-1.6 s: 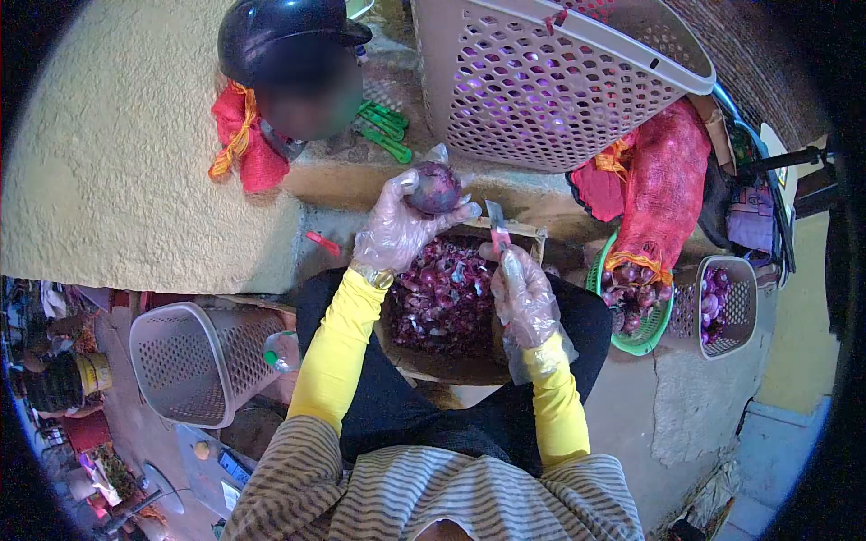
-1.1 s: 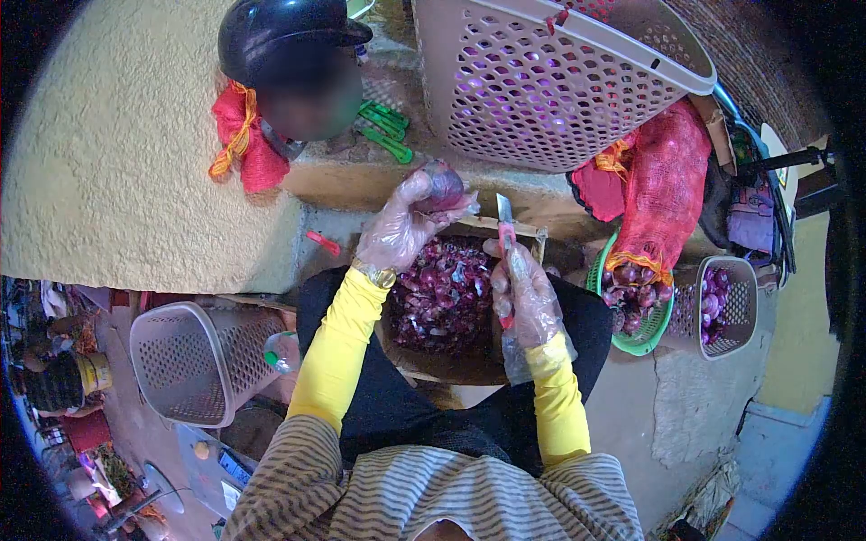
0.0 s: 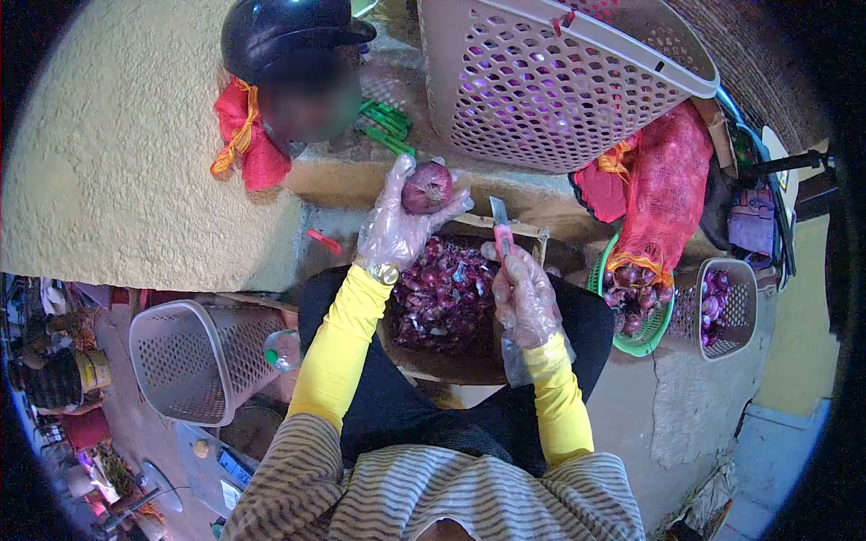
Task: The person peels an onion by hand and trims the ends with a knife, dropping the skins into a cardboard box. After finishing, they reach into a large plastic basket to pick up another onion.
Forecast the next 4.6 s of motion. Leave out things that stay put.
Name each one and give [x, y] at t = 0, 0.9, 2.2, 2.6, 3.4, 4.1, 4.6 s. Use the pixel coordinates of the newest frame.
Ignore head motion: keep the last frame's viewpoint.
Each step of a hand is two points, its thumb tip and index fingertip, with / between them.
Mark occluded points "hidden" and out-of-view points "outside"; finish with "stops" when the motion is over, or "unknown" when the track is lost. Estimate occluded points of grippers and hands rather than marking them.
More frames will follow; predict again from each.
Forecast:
red onion: [428, 188] [428, 192] [457, 200] [460, 203] [460, 203] [459, 206] [462, 219]
pink-handled knife: [503, 235] [503, 236] [494, 197] [495, 201] [488, 201] [494, 201] [491, 209]
left hand: [398, 160]/[432, 161] [403, 161]/[437, 161] [474, 220]/[459, 174] [452, 184]/[464, 175] [465, 216]/[460, 170] [462, 198]/[471, 178] [464, 203]/[474, 191]
right hand: [508, 252]/[489, 247] [506, 254]/[488, 247] [469, 216]/[495, 206] [475, 217]/[498, 211] [470, 209]/[491, 215] [468, 225]/[499, 206] [470, 231]/[506, 209]

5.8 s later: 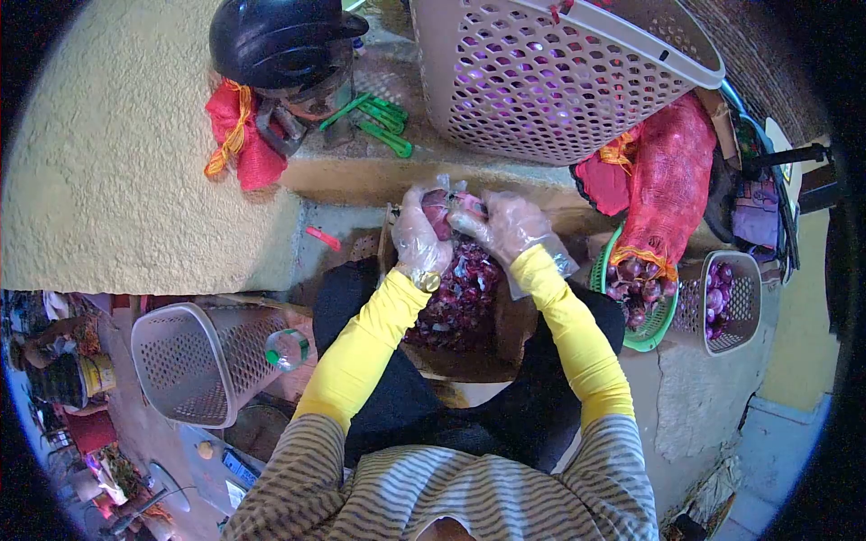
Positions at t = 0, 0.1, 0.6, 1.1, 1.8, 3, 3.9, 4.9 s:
red onion: [440, 214] [437, 213] [460, 216] [431, 211] [441, 217] [438, 200] [447, 207] [442, 199]
pink-handled knife: [470, 203] [467, 203] [490, 204] [461, 205] [471, 207] hidden [478, 201] [478, 201]
left hand: [426, 188]/[435, 178] [414, 185]/[431, 177] [462, 213]/[463, 174] [401, 181]/[427, 174] [430, 207]/[438, 182] [404, 175]/[427, 171] [419, 168]/[458, 168] [416, 166]/[442, 156]
right hand: [449, 219]/[486, 216] [447, 217]/[481, 217] [475, 215]/[499, 209] [446, 212]/[468, 220] [449, 226]/[484, 217] [447, 196]/[452, 231] [453, 217]/[490, 209] [454, 202]/[454, 218]

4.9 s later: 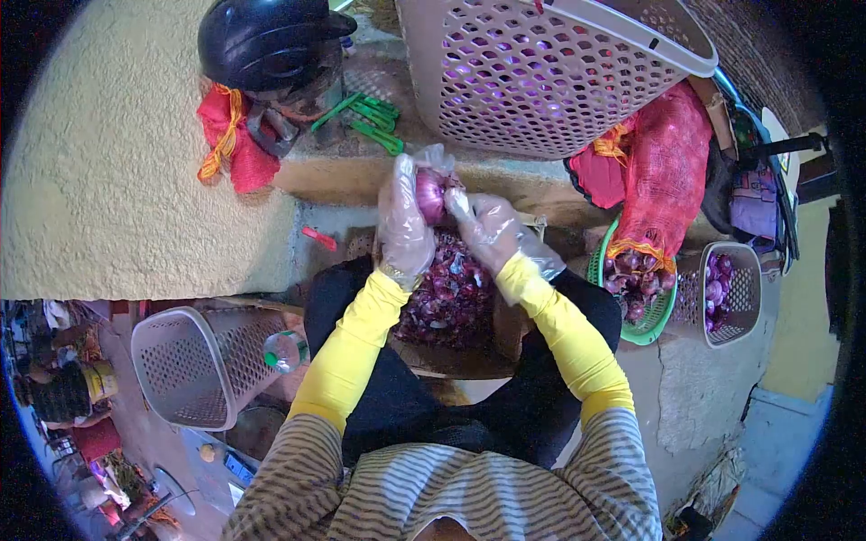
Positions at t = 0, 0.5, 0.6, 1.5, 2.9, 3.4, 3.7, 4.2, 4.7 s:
red onion: [432, 196] [437, 209] [434, 209] [412, 192] [429, 190] [434, 195] [446, 202] [454, 211] [450, 219]
pink-handled knife: [468, 197] [468, 197] [464, 200] hidden [490, 198] [488, 182] [489, 193] [484, 202] [477, 210]
left hand: [404, 163]/[431, 153] [415, 177]/[448, 169] [413, 175]/[443, 168] [383, 158]/[414, 154] [423, 167]/[428, 157] [452, 198]/[419, 160] [464, 227]/[436, 164] [465, 223]/[460, 189] [465, 246]/[454, 189]
right hand: [444, 198]/[446, 215] [443, 214]/[474, 205] [440, 214]/[473, 209] [453, 234]/[480, 233] [475, 210]/[484, 213] [489, 185]/[481, 184] [463, 229]/[488, 206] [458, 235]/[481, 201] [451, 237]/[478, 216]

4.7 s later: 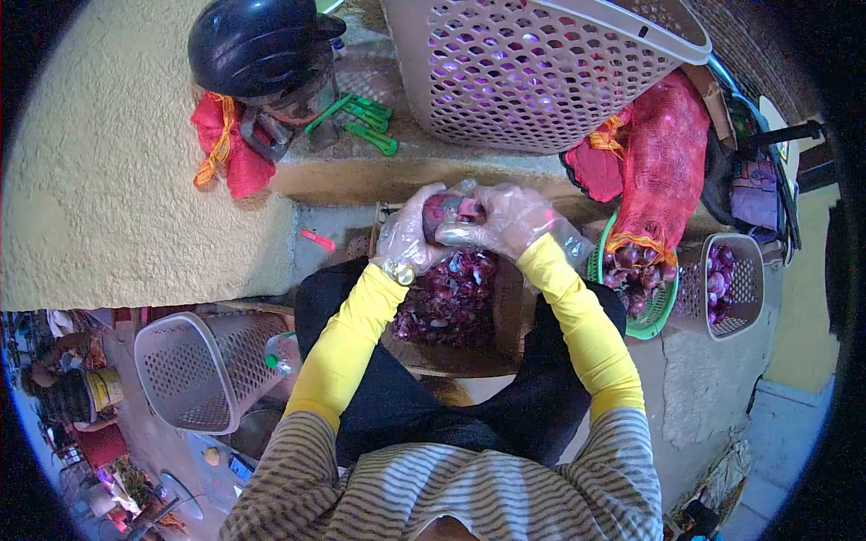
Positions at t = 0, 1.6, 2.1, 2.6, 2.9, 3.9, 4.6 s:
red onion: [444, 218] [446, 211] [424, 204] [442, 212] [428, 204] [422, 198] [412, 192]
pink-handled knife: [470, 208] [475, 203] [454, 203] [473, 206] [460, 202] hidden [473, 228]
left hand: [459, 245]/[447, 188] [450, 203]/[443, 182] [390, 176]/[417, 170] [422, 175]/[456, 172] [398, 177]/[427, 167] [397, 175]/[416, 168] [384, 159]/[415, 148]
right hand: [444, 236]/[471, 214] [452, 220]/[480, 212] [429, 215]/[455, 216] [449, 225]/[479, 213] [435, 213]/[456, 218] [433, 200]/[443, 221] [449, 247]/[482, 236]

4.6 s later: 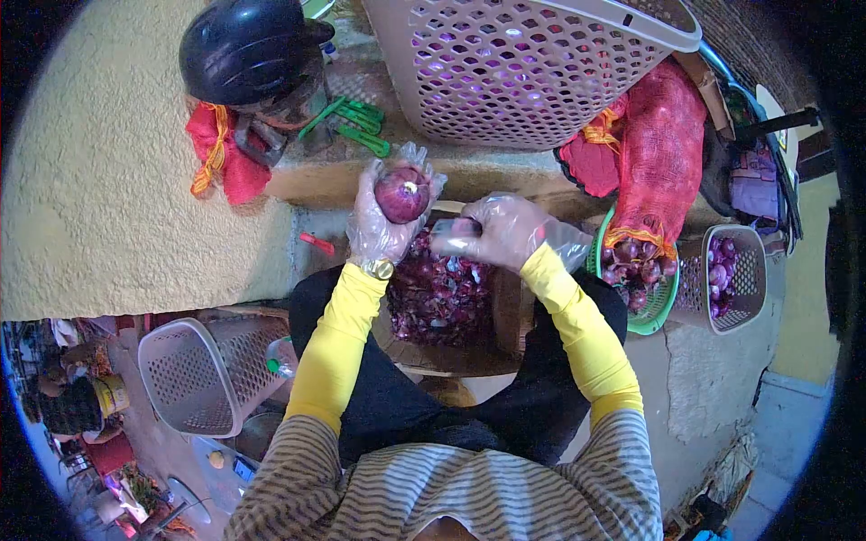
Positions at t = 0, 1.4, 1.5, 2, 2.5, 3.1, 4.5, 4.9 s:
red onion: [402, 193] [433, 196] [435, 202] [434, 216] [435, 222] [427, 212] [422, 194] [431, 191]
pink-handled knife: [463, 227] [481, 191] [479, 194] [466, 204] [464, 211] [455, 208] [473, 193] [472, 191]
left hand: [373, 162]/[404, 149] [403, 158]/[446, 171] [411, 162]/[449, 179] [412, 167]/[455, 184] [434, 215]/[463, 187] [405, 181]/[433, 179] [392, 164]/[428, 164] [406, 160]/[438, 162]
right hand: [438, 247]/[473, 236] [451, 226]/[483, 198] [451, 233]/[489, 199] [442, 241]/[477, 206] [443, 245]/[481, 212] [429, 220]/[459, 217] [451, 201]/[477, 202] [444, 220]/[477, 200]

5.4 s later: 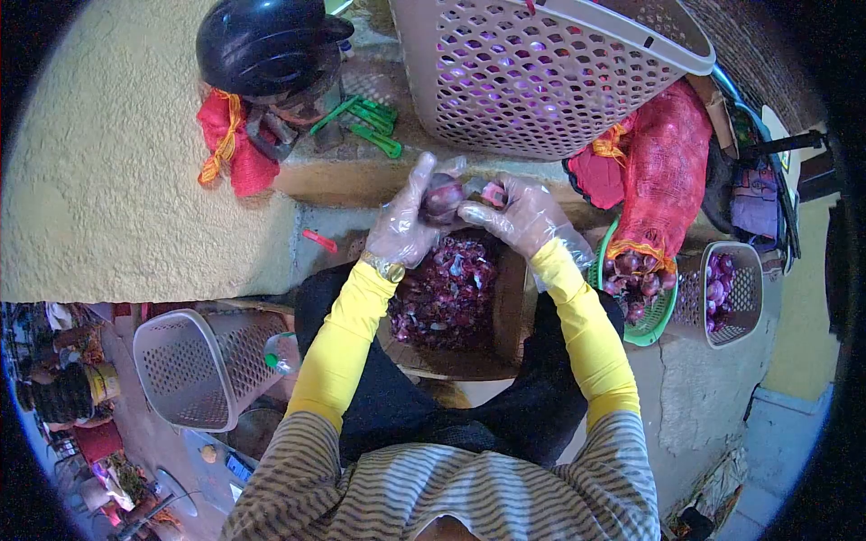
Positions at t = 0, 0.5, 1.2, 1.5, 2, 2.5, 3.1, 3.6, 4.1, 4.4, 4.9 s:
red onion: [441, 199] [444, 199] [446, 203] [447, 205] [448, 211] [443, 207] [448, 212] [430, 199] [431, 201] [438, 210] [453, 220]
pink-handled knife: [492, 193] [494, 196] [483, 202] [482, 205] [482, 215] [485, 205] [477, 222] [474, 228] [471, 234] [485, 202] [483, 215]
left hand: [423, 161]/[456, 164] [430, 167]/[455, 174] [443, 190]/[452, 181] [432, 174]/[454, 184] [441, 179]/[456, 190] [436, 174]/[455, 181] [446, 186]/[458, 191] [413, 166]/[429, 169] [421, 171]/[436, 167] [428, 168]/[454, 183] [447, 182]/[464, 195]
right hand: [461, 215]/[491, 197] [464, 224]/[500, 198] [457, 224]/[488, 208] [457, 223]/[487, 213] [460, 232]/[488, 219] [460, 230]/[492, 207] [457, 236]/[485, 222] [454, 243]/[478, 230] [458, 256]/[482, 234] [465, 221]/[482, 216] [459, 253]/[486, 218]

